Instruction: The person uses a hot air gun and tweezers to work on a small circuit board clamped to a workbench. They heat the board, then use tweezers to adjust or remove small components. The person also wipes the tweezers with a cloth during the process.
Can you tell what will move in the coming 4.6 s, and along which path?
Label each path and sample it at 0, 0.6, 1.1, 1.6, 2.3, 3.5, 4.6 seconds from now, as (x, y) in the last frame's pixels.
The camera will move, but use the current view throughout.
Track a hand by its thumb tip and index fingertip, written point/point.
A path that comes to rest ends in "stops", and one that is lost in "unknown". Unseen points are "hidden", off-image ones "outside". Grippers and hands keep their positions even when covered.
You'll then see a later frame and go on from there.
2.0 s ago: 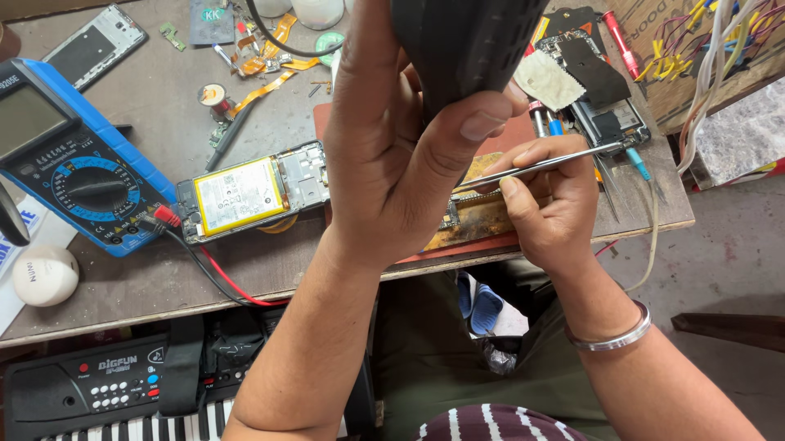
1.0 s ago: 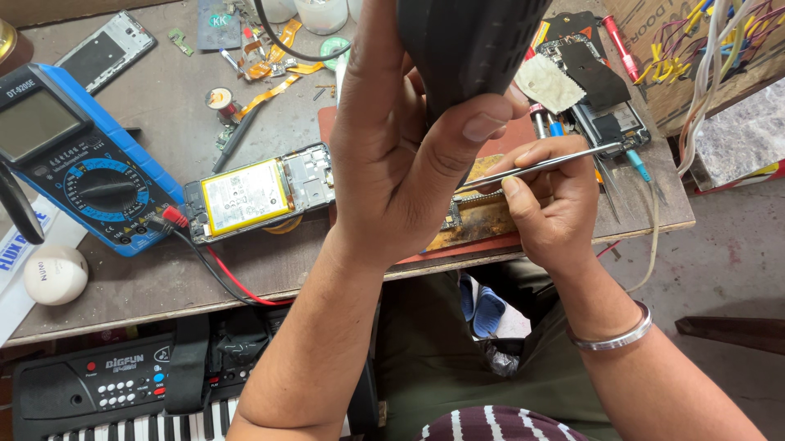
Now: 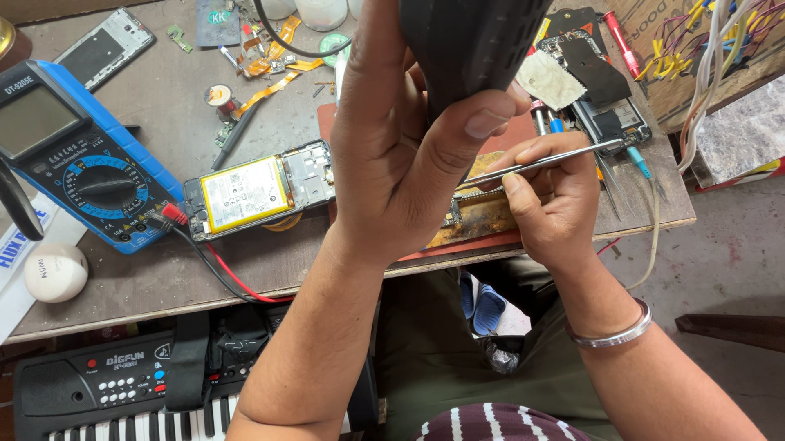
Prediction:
black hot air gun: (470, 44) (484, 64) (470, 82) (471, 92) (476, 91) (493, 94) (496, 91)
metal tweezers: (542, 163) (550, 174) (542, 181) (539, 185) (544, 189) (550, 191) (552, 190)
left hand: (492, 111)/outside (507, 133)/outside (501, 133)/(412, 37) (499, 135)/(443, 37) (503, 141)/(444, 24) (522, 140)/(460, 26) (523, 138)/(461, 23)
right hand: (510, 177)/(532, 159) (517, 188)/(539, 171) (508, 196)/(528, 180) (503, 200)/(524, 184) (508, 201)/(530, 189) stops

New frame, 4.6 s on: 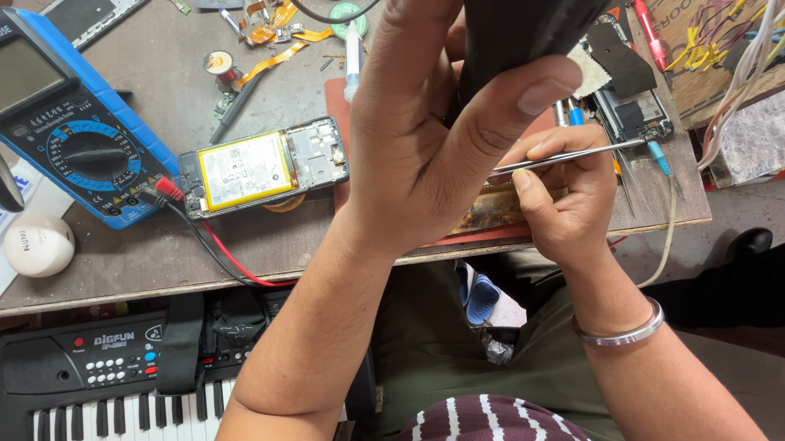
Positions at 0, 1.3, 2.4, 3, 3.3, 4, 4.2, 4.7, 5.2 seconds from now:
left hand: (545, 83)/outside (549, 75)/outside (561, 64)/outside (549, 70)/outside (551, 69)/outside (546, 71)/outside (543, 72)/outside (540, 75)/outside (550, 66)/outside

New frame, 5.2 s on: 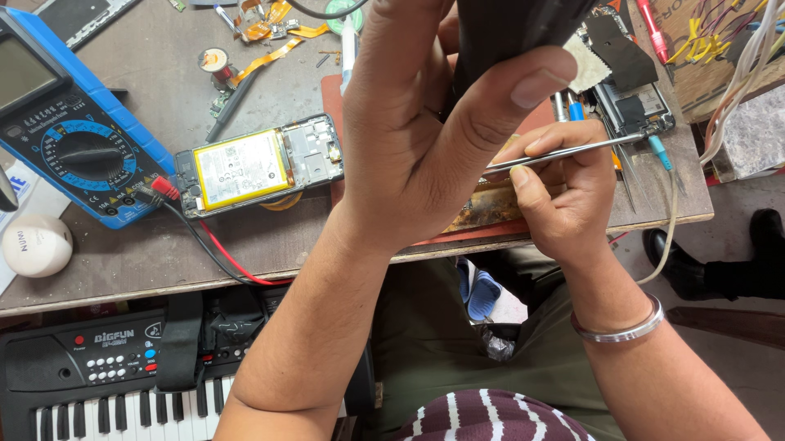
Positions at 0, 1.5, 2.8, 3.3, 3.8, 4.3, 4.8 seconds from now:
black hot air gun: (514, 28) (519, 30) (520, 16) (516, 8) (517, 9) (519, 12) (525, 10)
metal tweezers: (558, 153) (560, 154) (582, 209) (576, 168) (599, 149) (605, 144) (609, 178)
right hand: (517, 169)/(542, 152) (518, 170)/(543, 153) (584, 215)/(581, 202) (542, 179)/(561, 161) (575, 147)/(606, 137) (603, 150)/(611, 131) (607, 183)/(607, 165)

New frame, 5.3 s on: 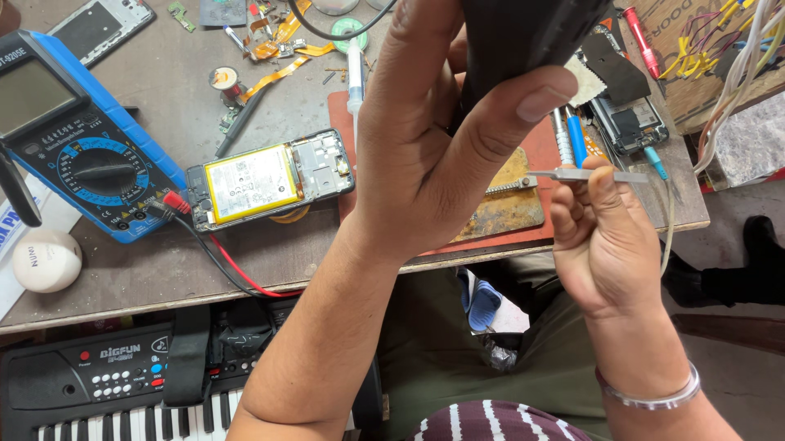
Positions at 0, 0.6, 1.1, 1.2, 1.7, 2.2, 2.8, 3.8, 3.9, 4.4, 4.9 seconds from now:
metal tweezers: (589, 175) (642, 176) (638, 160) (628, 155) (631, 177) (640, 170) (594, 193) (596, 192) (586, 192) (589, 170) (622, 138)
right hand: (610, 169)/(592, 172) (637, 169)/(635, 140) (603, 158)/(602, 144) (581, 168)/(585, 159) (585, 185)/(580, 172) (601, 185)/(621, 154) (553, 197)/(570, 182) (562, 190)/(558, 181) (553, 196)/(549, 184) (568, 172)/(561, 160) (608, 133)/(597, 123)

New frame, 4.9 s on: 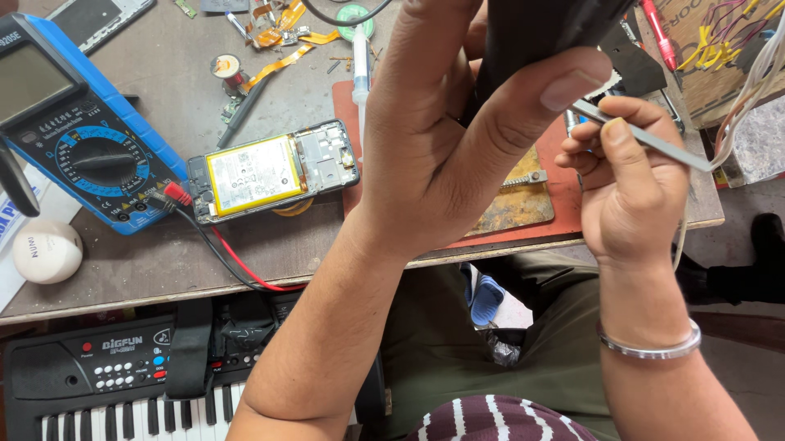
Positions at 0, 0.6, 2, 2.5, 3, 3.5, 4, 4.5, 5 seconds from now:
metal tweezers: (634, 131) (623, 133) (584, 171) stops
right hand: (620, 126)/(609, 115) (600, 137)/(594, 121) (545, 176)/(540, 166) stops

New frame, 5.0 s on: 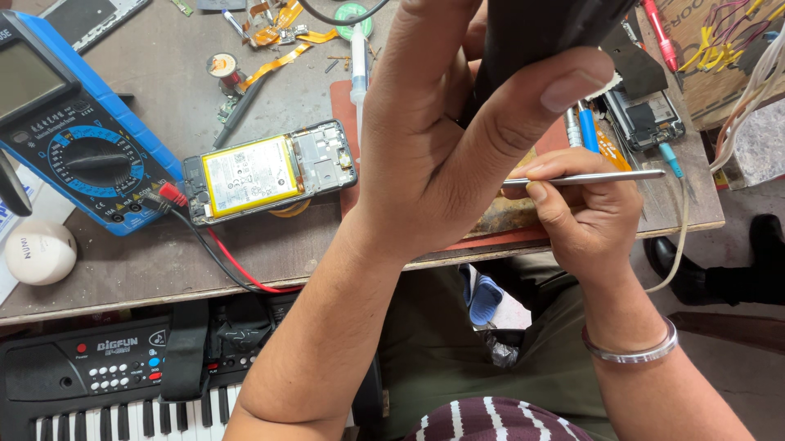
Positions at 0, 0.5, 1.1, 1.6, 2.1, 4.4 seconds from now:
black hot air gun: (545, 27) (546, 27) (546, 27) (541, 26) (546, 22) (544, 2)
left hand: (572, 76)/outside (573, 77)/outside (571, 77)/outside (563, 73)/outside (568, 74)/outside (571, 56)/outside

